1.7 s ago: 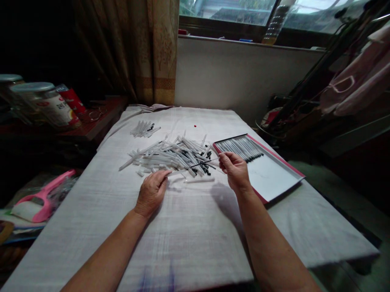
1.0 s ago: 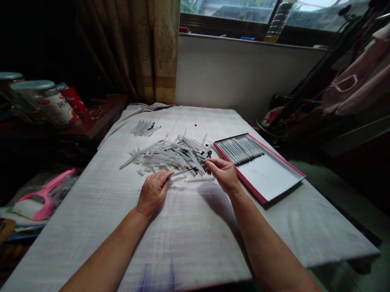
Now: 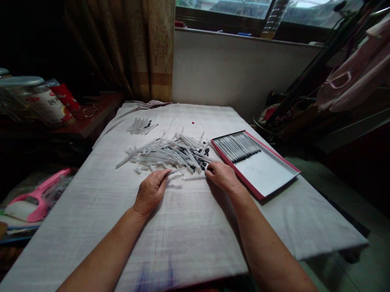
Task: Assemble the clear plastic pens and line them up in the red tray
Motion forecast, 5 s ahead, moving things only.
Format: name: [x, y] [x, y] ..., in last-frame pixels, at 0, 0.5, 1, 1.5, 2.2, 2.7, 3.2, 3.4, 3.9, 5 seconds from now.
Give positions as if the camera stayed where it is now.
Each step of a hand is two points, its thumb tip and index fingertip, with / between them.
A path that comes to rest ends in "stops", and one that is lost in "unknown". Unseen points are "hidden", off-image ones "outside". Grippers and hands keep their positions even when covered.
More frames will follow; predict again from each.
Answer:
small black pen tip: hidden [214, 165] [194, 165] [190, 169] [189, 169] [189, 170] [190, 171] [190, 170] [191, 171] hidden
right hand: [207, 170]/[207, 173] [215, 167]/[212, 166] [194, 166]/[195, 166] [189, 171]/[191, 169] [190, 172]/[189, 170] [190, 174]/[188, 173] [191, 174]/[189, 173] [190, 174]/[188, 172] [190, 174]/[190, 175] [192, 166]/[194, 176]

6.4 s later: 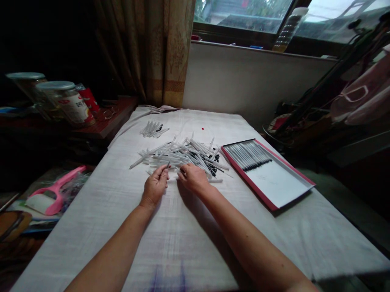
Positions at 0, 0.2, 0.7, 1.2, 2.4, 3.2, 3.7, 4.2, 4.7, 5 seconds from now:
clear plastic pen barrel: [163, 172] [173, 178] [181, 185] [188, 186] [202, 173] [258, 150] [255, 151] [255, 151] hidden hidden
small black pen tip: [168, 165] [182, 172] [192, 180] hidden hidden hidden hidden hidden hidden hidden
clear pen cap: [179, 170] [194, 175] [201, 178] [198, 183] [214, 168] hidden hidden hidden hidden hidden
left hand: [168, 170]/[170, 167] [179, 179]/[182, 173] [185, 187]/[187, 183] [187, 190]/[190, 185] [184, 183]/[186, 180] [183, 179]/[184, 177] stops
right hand: [179, 173]/[180, 173] [193, 179]/[190, 181] [202, 179]/[202, 180] [198, 186]/[195, 185] [208, 170]/[207, 172] [254, 151]/[254, 152] [249, 150]/[251, 149] [251, 151]/[251, 150] [254, 151]/[251, 148] [258, 152]/[252, 148]

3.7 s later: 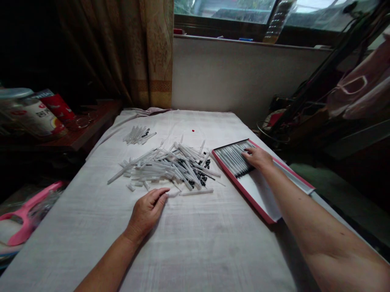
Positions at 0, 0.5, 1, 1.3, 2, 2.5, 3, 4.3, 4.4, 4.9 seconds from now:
thin black pen refill: hidden hidden hidden hidden hidden hidden [199, 177] [198, 176] [194, 180] [188, 189]
right hand: [242, 153]/[245, 150] [244, 153]/[244, 151] [248, 153]/[244, 150] [252, 154]/[245, 149] [255, 161]/[252, 160] [200, 178]/[202, 180] [203, 181]/[203, 185] [206, 182]/[200, 173] [205, 185]/[201, 177] [206, 182]/[197, 182]

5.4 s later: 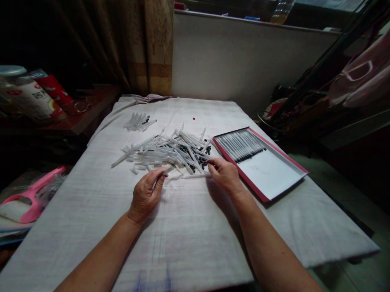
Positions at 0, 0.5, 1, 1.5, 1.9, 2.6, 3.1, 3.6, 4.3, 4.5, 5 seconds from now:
clear plastic pen barrel: [166, 171] [173, 174] [175, 177] [175, 178] [176, 178] [176, 179] [176, 179] [176, 179] [176, 178] [175, 177] [138, 177]
small black pen tip: hidden [207, 165] [186, 174] [185, 176] [187, 176] [188, 177] [187, 177] [186, 177] [188, 176] [173, 171] [133, 158]
left hand: [164, 179]/[167, 171] [169, 182]/[174, 172] [170, 183]/[176, 174] [170, 184]/[176, 176] [170, 184]/[177, 176] [170, 185]/[176, 177] [170, 185]/[176, 177] [170, 185]/[177, 177] [168, 182]/[174, 174] [167, 179]/[169, 177] [137, 162]/[141, 164]
right hand: [209, 166]/[204, 164] [207, 166]/[205, 164] [185, 178]/[184, 175] [186, 179]/[183, 178] [186, 179]/[184, 177] [187, 181]/[185, 177] [187, 181]/[186, 178] [188, 180]/[187, 182] [188, 176]/[188, 183] [193, 170]/[191, 175] [163, 167]/[163, 166]

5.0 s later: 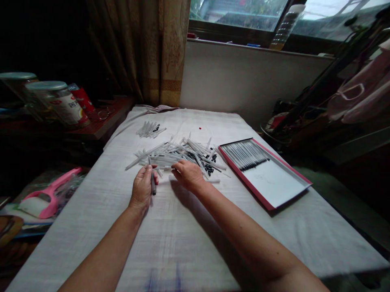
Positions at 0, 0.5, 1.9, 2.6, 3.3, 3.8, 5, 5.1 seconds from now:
clear plastic pen barrel: [152, 178] [158, 175] [182, 183] [183, 184] [182, 182] [183, 183] [187, 186] [190, 181]
small black pen tip: [149, 161] [166, 165] hidden hidden hidden hidden hidden hidden
clear pen cap: [172, 169] [180, 169] [194, 182] [194, 182] [196, 181] [202, 177] [196, 184] [199, 178]
left hand: [153, 164]/[155, 167] [166, 170]/[167, 168] [180, 188]/[182, 183] [181, 189]/[183, 184] [180, 188]/[182, 184] [182, 189]/[184, 185] [185, 189]/[188, 187] [187, 185]/[189, 183]
right hand: [173, 171]/[173, 170] [182, 170]/[180, 170] [197, 185]/[192, 182] [197, 185]/[192, 183] [197, 185]/[196, 182] [201, 176]/[203, 178] [192, 184]/[193, 185] [193, 182]/[193, 181]

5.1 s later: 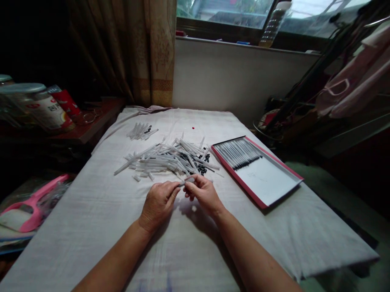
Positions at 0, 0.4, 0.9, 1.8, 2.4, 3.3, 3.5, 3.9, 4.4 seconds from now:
clear plastic pen barrel: [180, 184] [216, 165] [248, 146] hidden hidden hidden hidden hidden hidden
clear pen cap: [190, 180] [226, 153] hidden hidden hidden hidden hidden hidden hidden
clear plastic pen barrel: hidden hidden [157, 169] [158, 170] [178, 180] [172, 180] stops
thin black pen refill: hidden hidden hidden hidden hidden [213, 168] [214, 167] [204, 175] [197, 177]
left hand: [178, 188]/[181, 185] [170, 187]/[172, 178] [150, 173]/[149, 168] [152, 174]/[153, 169] [175, 189]/[179, 179] [167, 186]/[170, 180] [166, 185]/[169, 180] [166, 185]/[170, 180] [168, 186]/[171, 182]
right hand: [183, 185]/[184, 184] [226, 150]/[222, 152] [244, 145]/[243, 144] [212, 161]/[213, 163] [189, 185]/[184, 183] [224, 170]/[221, 169] [228, 166]/[224, 165] [224, 170]/[220, 170] [215, 174]/[212, 174]

